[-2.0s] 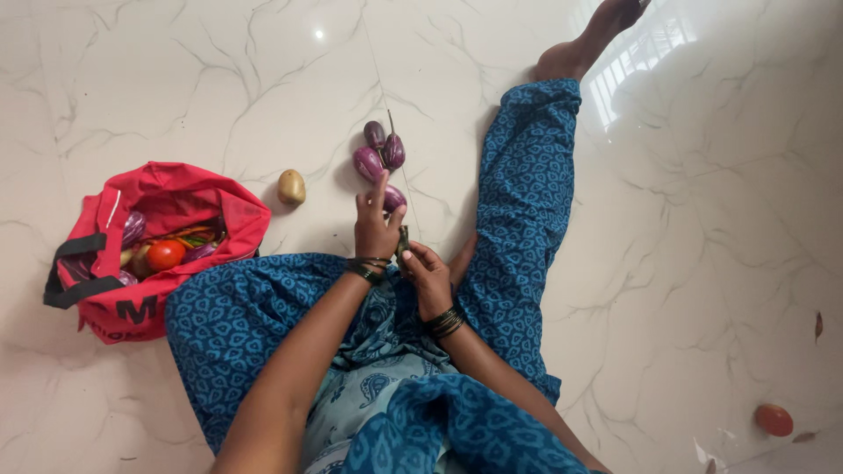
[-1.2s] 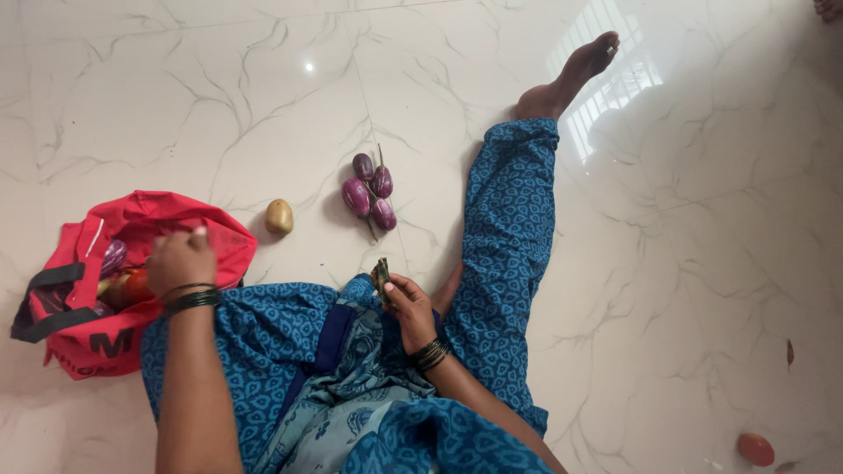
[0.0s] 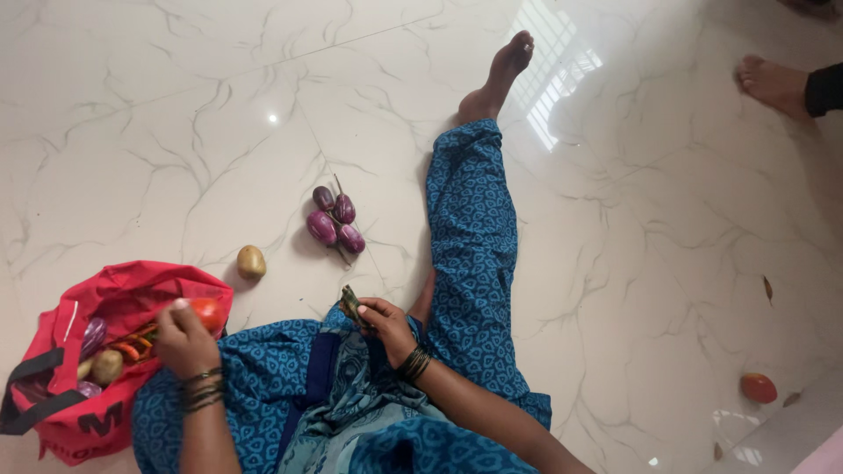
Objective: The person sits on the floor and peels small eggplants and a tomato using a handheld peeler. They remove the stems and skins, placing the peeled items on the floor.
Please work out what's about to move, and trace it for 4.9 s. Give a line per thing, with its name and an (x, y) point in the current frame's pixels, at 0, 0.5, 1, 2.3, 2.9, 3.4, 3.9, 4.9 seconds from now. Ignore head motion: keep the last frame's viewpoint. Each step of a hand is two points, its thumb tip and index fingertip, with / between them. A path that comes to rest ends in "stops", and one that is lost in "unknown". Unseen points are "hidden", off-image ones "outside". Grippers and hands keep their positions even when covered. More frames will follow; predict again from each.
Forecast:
red-orange tomato: (204, 315) (343, 311) (319, 288) (308, 297) (325, 302) (329, 303) (327, 298) (328, 292)
small dark green peeler: (352, 305) (343, 296) (332, 294) (322, 297) (335, 287) (336, 287) (334, 282) (340, 287)
left hand: (182, 299)/(186, 305) (350, 315)/(345, 297) (311, 292)/(304, 293) (306, 301)/(295, 293) (322, 299)/(317, 290) (335, 306)/(328, 293) (329, 301)/(321, 288) (336, 300)/(325, 284)
right hand: (362, 308)/(355, 303) (358, 303)/(349, 292) (342, 304)/(339, 289) (334, 305)/(328, 293) (346, 296)/(339, 285) stops

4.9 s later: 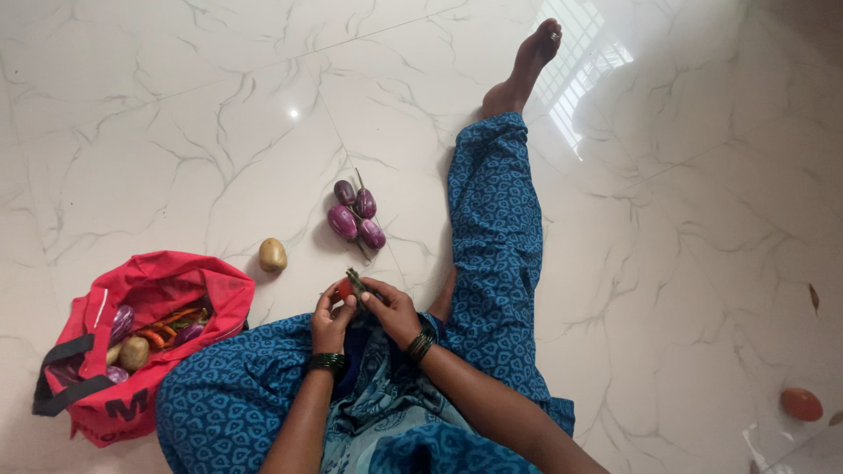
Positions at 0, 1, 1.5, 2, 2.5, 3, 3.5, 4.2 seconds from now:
red-orange tomato: (344, 290) (355, 294) (358, 300) (349, 308) (358, 297) (353, 304) (353, 305) (345, 303)
left hand: (353, 298)/(343, 281) (366, 308)/(345, 285) (373, 314)/(350, 286) (361, 306)/(334, 286) (369, 314)/(329, 278) (367, 313)/(341, 285) (368, 304)/(342, 284) (359, 301)/(339, 277)
right hand: (365, 296)/(362, 281) (370, 285)/(363, 280) (364, 292)/(359, 279) (355, 306)/(352, 286) (375, 281)/(363, 285) (360, 296)/(360, 282) (361, 304)/(360, 285) (355, 302)/(352, 282)

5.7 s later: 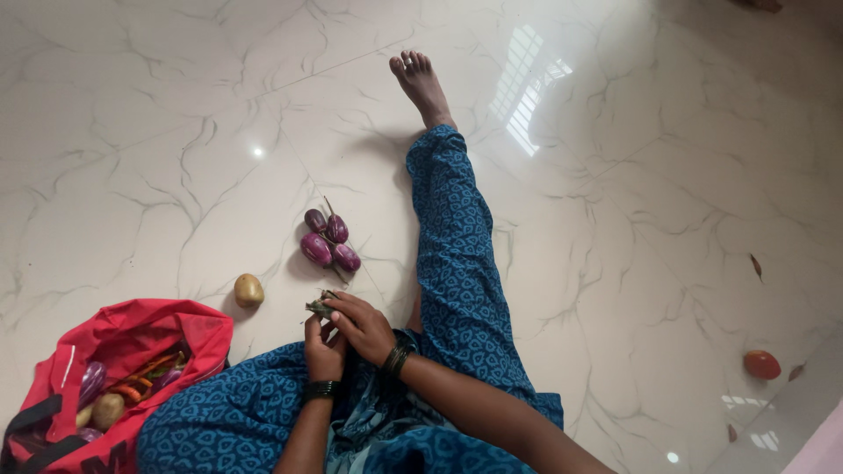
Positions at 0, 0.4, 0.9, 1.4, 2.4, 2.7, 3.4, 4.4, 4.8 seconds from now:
red-orange tomato: hidden hidden (311, 307) (313, 321) (302, 316) (301, 321) (297, 333) (296, 320) (303, 317)
small dark green peeler: (320, 307) (320, 306) (311, 287) (298, 302) (293, 299) (276, 315) (279, 318) (298, 300) (297, 300)
left hand: (348, 327)/(326, 306) (342, 316)/(312, 303) (332, 316)/(296, 303) (337, 322)/(303, 306) (322, 313)/(291, 303) (306, 315)/(289, 301) (315, 329)/(288, 315) (287, 318)/(281, 310) (306, 319)/(299, 303)
right hand: (336, 315)/(329, 300) (333, 314)/(326, 298) (322, 297)/(320, 297) (312, 306)/(310, 297) (307, 308)/(303, 294) (290, 327)/(281, 309) (297, 324)/(287, 310) (313, 310)/(306, 297) (310, 305)/(304, 294)

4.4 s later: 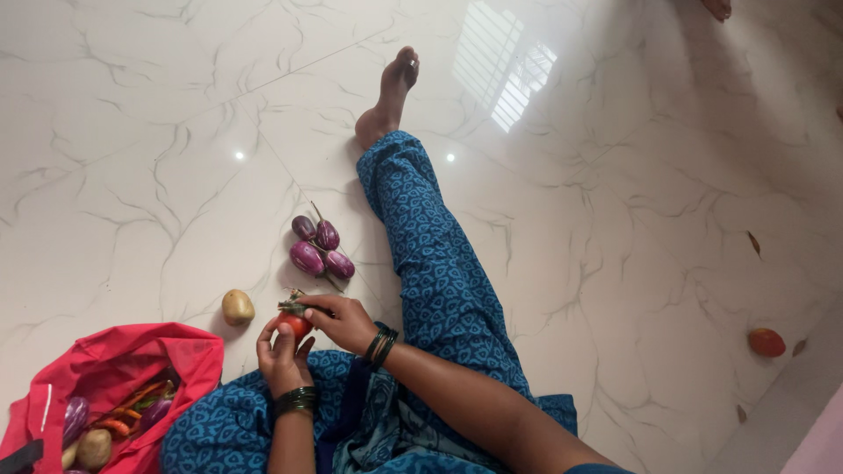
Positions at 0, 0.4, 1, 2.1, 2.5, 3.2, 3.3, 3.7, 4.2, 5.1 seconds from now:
red-orange tomato: (292, 327) (299, 323) (309, 336) (307, 346) (318, 330) hidden hidden hidden (300, 328) hidden
small dark green peeler: (292, 305) (291, 306) (286, 319) (290, 331) (314, 313) (282, 319) (286, 316) (283, 324) (299, 316) (291, 322)
left hand: (283, 326)/(276, 317) (302, 324)/(294, 309) (290, 330)/(291, 319) (276, 336)/(288, 326) (313, 328)/(305, 318) (287, 333)/(291, 312) (295, 331)/(296, 311) (287, 330)/(290, 318) (288, 330)/(289, 322) (297, 332)/(303, 318)
right hand: (309, 314)/(300, 302) (305, 310)/(298, 300) (301, 321)/(292, 310) (307, 335)/(297, 324) (324, 318)/(316, 308) (299, 330)/(289, 315) (304, 319)/(294, 307) (297, 337)/(288, 320) (312, 323)/(304, 309) (306, 328)/(296, 316)

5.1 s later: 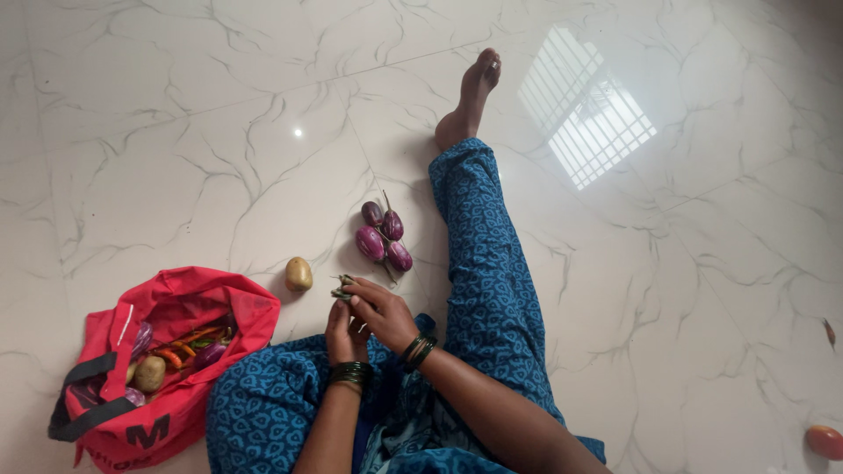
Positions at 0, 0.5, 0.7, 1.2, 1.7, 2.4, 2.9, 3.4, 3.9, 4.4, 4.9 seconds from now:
red-orange tomato: hidden hidden hidden hidden (341, 301) (352, 302) (363, 299) (361, 295) (358, 305) (344, 309) (341, 317)
small dark green peeler: (342, 290) (335, 304) (338, 298) (339, 298) (356, 289) (365, 287) (363, 278) (365, 274) (363, 285) (352, 294) (341, 300)
left hand: (340, 301)/(347, 289) (318, 308)/(335, 294) (327, 302)/(346, 295) (316, 296)/(330, 286) (334, 296)/(339, 287) (349, 298)/(348, 287) (366, 303)/(356, 288) (368, 302)/(351, 289) (371, 310)/(346, 293) (353, 309)/(340, 295) (330, 306)/(332, 297)
right hand: (354, 299)/(347, 285) (347, 316)/(339, 297) (348, 306)/(341, 292) (348, 310)/(340, 293) (361, 296)/(357, 282) (372, 297)/(367, 283) (375, 284)/(368, 274) (373, 280)/(364, 271) (372, 291)/(363, 281) (362, 302)/(351, 288) (351, 310)/(342, 292)

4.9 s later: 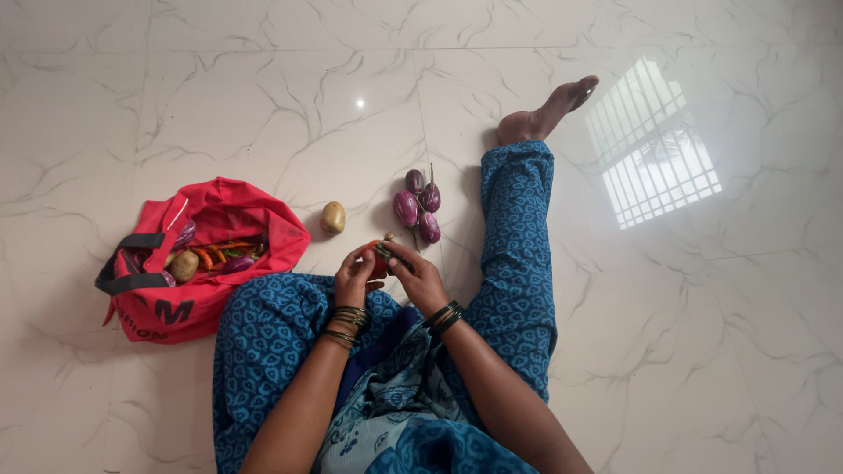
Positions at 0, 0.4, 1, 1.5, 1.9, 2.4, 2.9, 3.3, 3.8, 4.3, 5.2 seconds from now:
red-orange tomato: (377, 266) (394, 264) (394, 269) (394, 272) (371, 270) (374, 275) (376, 277) (388, 282) (390, 284) (393, 287) (397, 272)
small dark green peeler: (383, 249) (392, 244) (394, 249) (393, 253) (376, 268) (382, 267) (383, 273) (395, 265) (394, 265) (389, 264) (413, 264)
left hand: (370, 253)/(372, 247) (356, 252)/(355, 238) outside (384, 288)/(381, 271) (362, 276)/(374, 267) (371, 280)/(371, 272) (369, 279)/(377, 270) (378, 285)/(382, 276) (378, 283)/(386, 274) (378, 279)/(389, 275) (390, 274)/(395, 269)
right hand: (391, 260)/(386, 243) (405, 248)/(395, 239) (408, 252)/(398, 245) (401, 256)/(394, 249) (385, 279)/(379, 266) (387, 283)/(384, 264) (391, 288)/(386, 271) (402, 276)/(396, 266) (400, 272)/(395, 264) (397, 270)/(393, 264) (415, 273)/(413, 260)

